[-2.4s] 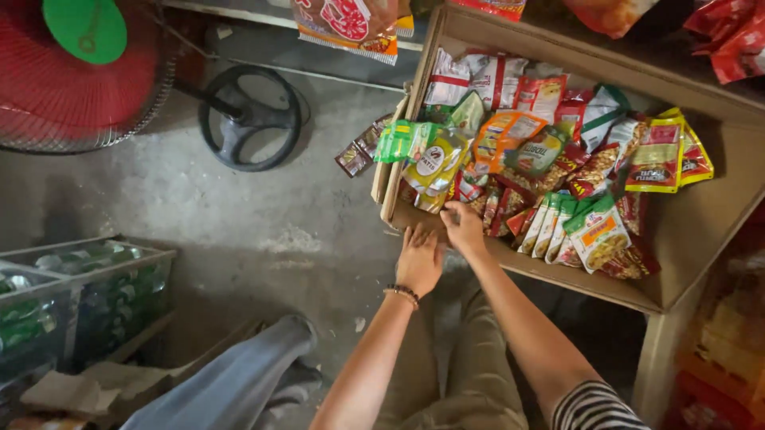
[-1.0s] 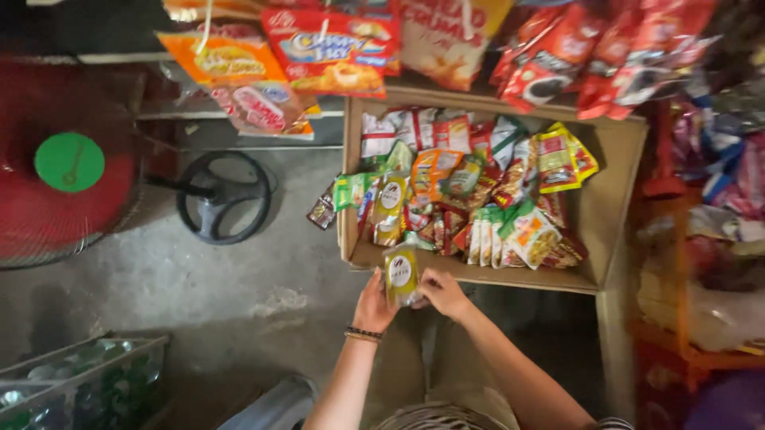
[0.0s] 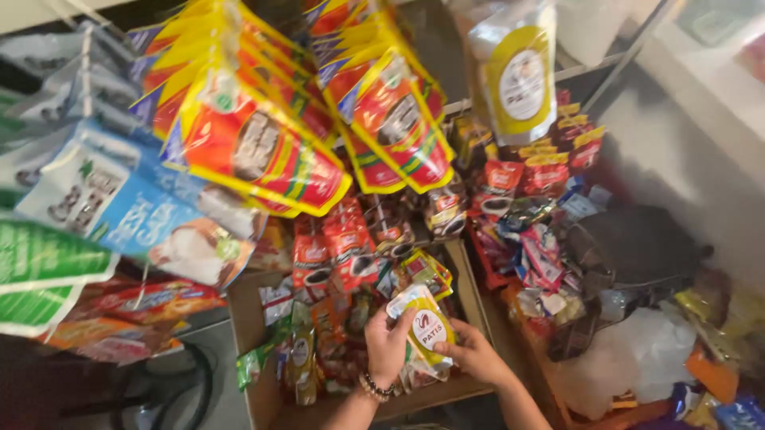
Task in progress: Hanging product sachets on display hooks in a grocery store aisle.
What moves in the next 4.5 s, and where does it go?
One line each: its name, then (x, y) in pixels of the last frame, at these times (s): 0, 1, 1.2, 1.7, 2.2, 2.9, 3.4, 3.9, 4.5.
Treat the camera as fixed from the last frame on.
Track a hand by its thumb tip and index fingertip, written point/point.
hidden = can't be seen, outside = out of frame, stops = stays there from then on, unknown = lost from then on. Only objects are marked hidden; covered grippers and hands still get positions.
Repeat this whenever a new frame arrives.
yellow Patis fish sauce pouch: (427, 328) (557, 170) (581, 137) (576, 100) (567, 97) (597, 141) (583, 145) (534, 91) (506, 64)
left hand: (411, 310)/(412, 305) (544, 127)/(543, 133) (571, 86)/(569, 90) (631, 126)/(633, 48) (636, 125)/(633, 39) (644, 169)/(631, 70) (651, 154)/(608, 57) (590, 125)/(560, 37) (555, 170)/(533, 97)
right hand: (435, 345)/(433, 328) (558, 198)/(580, 156) (580, 169)/(608, 122) (590, 146)/(611, 101) (596, 144)/(611, 97) (589, 155)/(611, 113) (586, 147)/(603, 99) (528, 126)/(553, 77) (516, 143)/(542, 102)

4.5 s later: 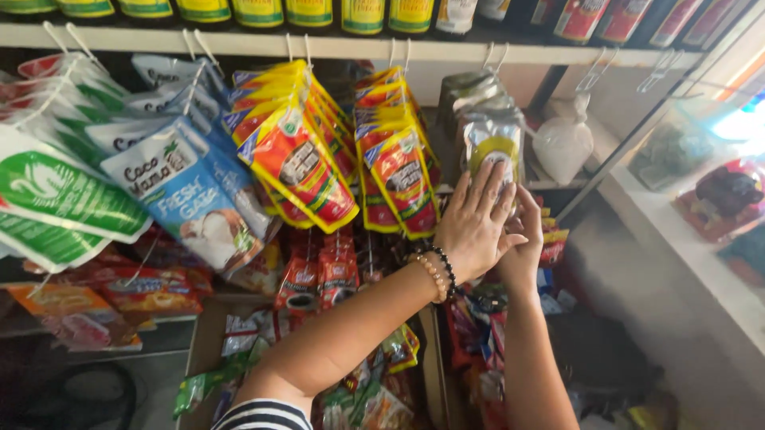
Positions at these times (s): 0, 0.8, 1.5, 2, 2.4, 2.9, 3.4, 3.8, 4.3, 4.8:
yellow Patis fish sauce pouch: (493, 155) hidden hidden hidden hidden hidden (507, 171) (507, 171) (507, 171) hidden
yellow Patis fish sauce pouch: hidden (229, 408) (229, 408) (254, 380) (233, 384) outside outside (446, 410) (583, 292) (591, 249)
left hand: (522, 238)/(509, 180) (358, 377)/(347, 361) outside outside outside outside/(268, 427) (340, 399)/(347, 388) (454, 323)/(446, 327) (566, 195)/(560, 192) (583, 157)/(566, 161)
right hand: (496, 216)/(518, 189) (348, 360)/(351, 342) (294, 426)/(302, 417) (288, 397)/(291, 401) (285, 403)/(287, 404) outside outside/(347, 425) (454, 365)/(452, 356) (557, 277)/(577, 241) (567, 246)/(583, 211)

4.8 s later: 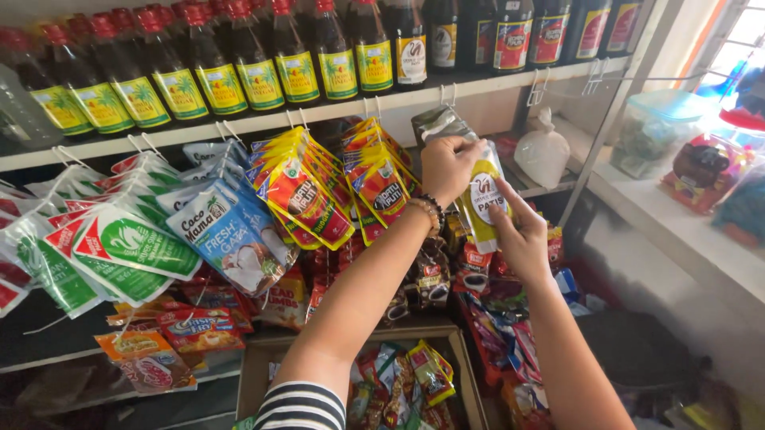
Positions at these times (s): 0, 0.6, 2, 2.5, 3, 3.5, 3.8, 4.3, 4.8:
left hand: (482, 142)/(477, 150) (467, 163)/(460, 160) (346, 377)/(345, 361) outside outside outside outside outside outside
right hand: (491, 209)/(498, 182) (478, 210)/(488, 180) (379, 358)/(382, 339) outside/(351, 429) outside outside outside outside outside

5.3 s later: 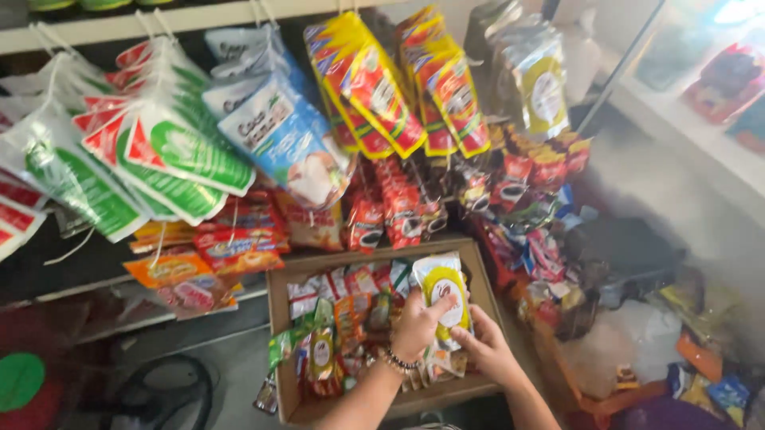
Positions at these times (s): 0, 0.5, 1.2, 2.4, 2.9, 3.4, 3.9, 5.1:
yellow Patis fish sauce pouch: (445, 299) (578, 140) (593, 84) hidden hidden (548, 76) (564, 89) (564, 89)
left hand: (453, 296)/(454, 283) (559, 101)/(564, 93) (584, 40)/(591, 34) (602, 47)/(586, 23) (589, 77)/(581, 30) (566, 164)/(562, 116) (539, 212)/(533, 176) (374, 391)/(368, 388)
right hand: (453, 331)/(450, 312) (576, 183)/(573, 165) (600, 122)/(597, 107) (518, 94)/(537, 53) (529, 95)/(539, 56) (522, 127)/(544, 91) (504, 188)/(516, 160) (384, 381)/(376, 358)

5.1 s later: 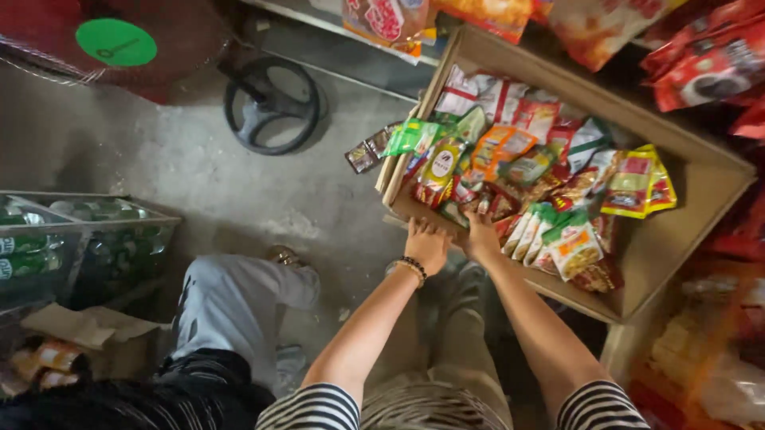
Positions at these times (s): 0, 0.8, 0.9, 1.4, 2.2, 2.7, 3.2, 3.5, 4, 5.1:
yellow Patis fish sauce pouch: (440, 167) (432, 158) (435, 157) (458, 198) (626, 308) outside outside hidden hidden outside
left hand: (448, 241)/(443, 232) (418, 236)/(422, 215) (419, 238)/(424, 215) (439, 228)/(440, 230) (586, 297)/(591, 285) outside unknown
right hand: (458, 236)/(465, 211) (433, 179)/(426, 184) (437, 179)/(431, 183) (464, 225)/(461, 225) (572, 324)/(578, 314) outside outside outside outside unknown

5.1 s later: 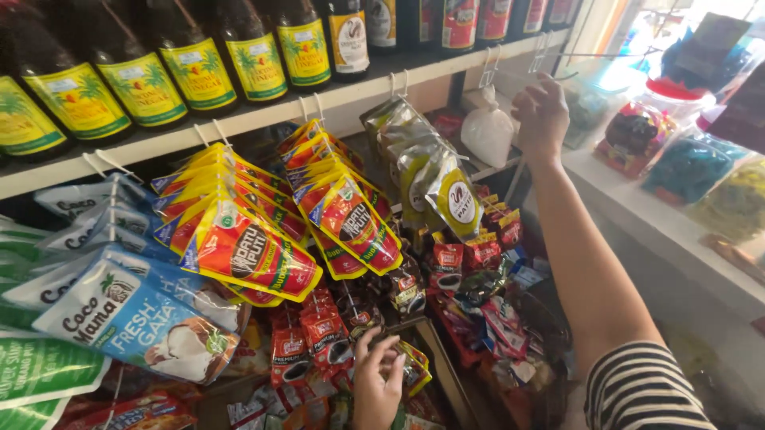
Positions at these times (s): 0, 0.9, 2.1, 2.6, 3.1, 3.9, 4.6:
bunch of green and white seasoning sachets: outside outside outside outside outside (402, 428) (417, 425)
left hand: (400, 355)/(396, 337) (373, 379)/(369, 361) outside outside outside outside outside
right hand: (521, 96)/(535, 77) (502, 87)/(496, 84) (505, 244)/(526, 227) (438, 378)/(442, 363) outside outside outside

